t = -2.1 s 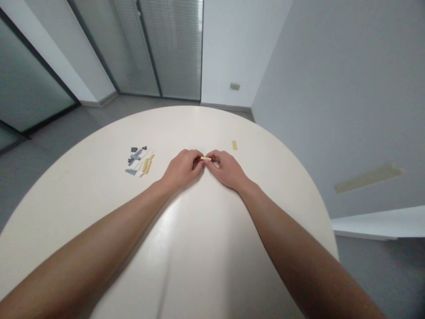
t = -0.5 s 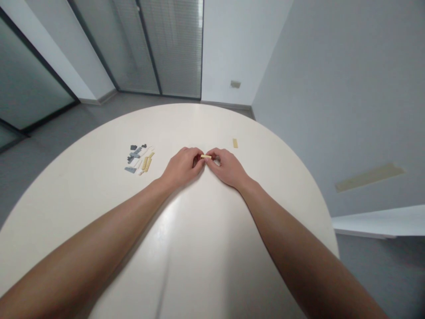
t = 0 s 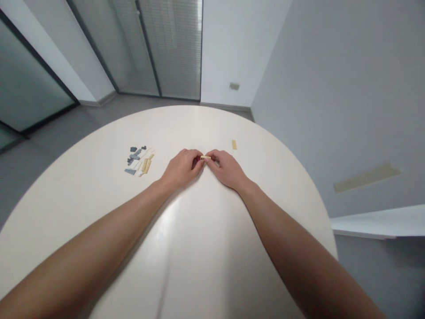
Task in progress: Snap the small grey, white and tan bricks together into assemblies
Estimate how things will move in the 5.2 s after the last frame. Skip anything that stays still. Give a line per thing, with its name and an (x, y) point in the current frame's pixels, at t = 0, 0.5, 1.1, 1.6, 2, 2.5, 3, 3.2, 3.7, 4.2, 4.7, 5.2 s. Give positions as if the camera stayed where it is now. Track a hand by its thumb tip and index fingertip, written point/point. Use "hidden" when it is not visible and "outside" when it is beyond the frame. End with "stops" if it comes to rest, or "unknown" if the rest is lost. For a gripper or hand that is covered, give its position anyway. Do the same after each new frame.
tan brick assembly: (206, 158) (204, 156) (205, 157) (205, 158) (229, 141) (236, 142) stops
small white bricks: (147, 152) (147, 152) (147, 152) (147, 152) (147, 152) (147, 152) (147, 152) (147, 152) (165, 154) (183, 157) (202, 159) (204, 162)
left hand: (204, 160)/(202, 161) (203, 159)/(204, 157) (202, 156)/(201, 159) (200, 152)/(198, 163) (203, 157)/(204, 161) (204, 158)/(205, 161) (204, 158)/(204, 161) (203, 159)/(203, 162) (186, 158)/(174, 152) (178, 153)/(169, 150) (198, 164)/(204, 154) (201, 165)/(203, 159)
right hand: (206, 159)/(204, 160) (208, 155)/(204, 157) (207, 155)/(204, 157) (205, 160)/(203, 157) (230, 143)/(232, 141) (237, 142)/(240, 143) (234, 145)/(238, 144) (233, 145)/(239, 143) (213, 157)/(212, 154) (215, 164)/(212, 162) (207, 167)/(205, 159) (206, 165)/(207, 166)

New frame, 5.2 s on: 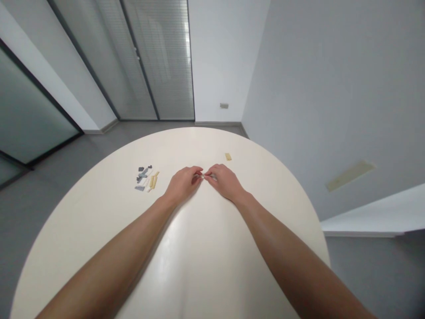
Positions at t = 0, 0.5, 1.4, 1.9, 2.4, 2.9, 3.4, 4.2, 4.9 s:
right hand: (205, 177)/(206, 178) (207, 174)/(206, 174) (206, 172)/(206, 171) (206, 172)/(206, 171) (207, 173)/(204, 168) (206, 172)/(205, 171) (207, 173)/(204, 170) (207, 173)/(204, 169) (207, 172)/(206, 174)

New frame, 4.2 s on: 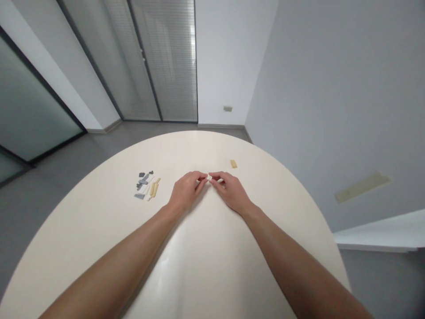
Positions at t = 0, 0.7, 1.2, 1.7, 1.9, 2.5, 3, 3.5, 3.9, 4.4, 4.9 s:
small white bricks: (209, 178) (208, 178) (209, 178) (210, 179) (210, 179) (209, 179) (208, 184) (212, 183) (217, 180) (220, 171) (220, 168)
right hand: (211, 181)/(208, 176) (211, 180)/(210, 182) (212, 180)/(210, 180) (212, 181)/(210, 181) (212, 181)/(210, 181) (212, 181)/(211, 180) (211, 185)/(210, 185) (216, 184)/(215, 185) (221, 179)/(219, 181) (224, 173)/(222, 175) (226, 172)/(219, 167)

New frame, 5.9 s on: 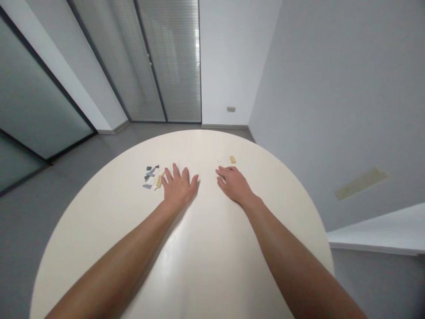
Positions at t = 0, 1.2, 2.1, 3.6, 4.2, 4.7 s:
left hand: (196, 177)/(187, 171) (213, 187)/(223, 169) (207, 176)/(208, 171) stops

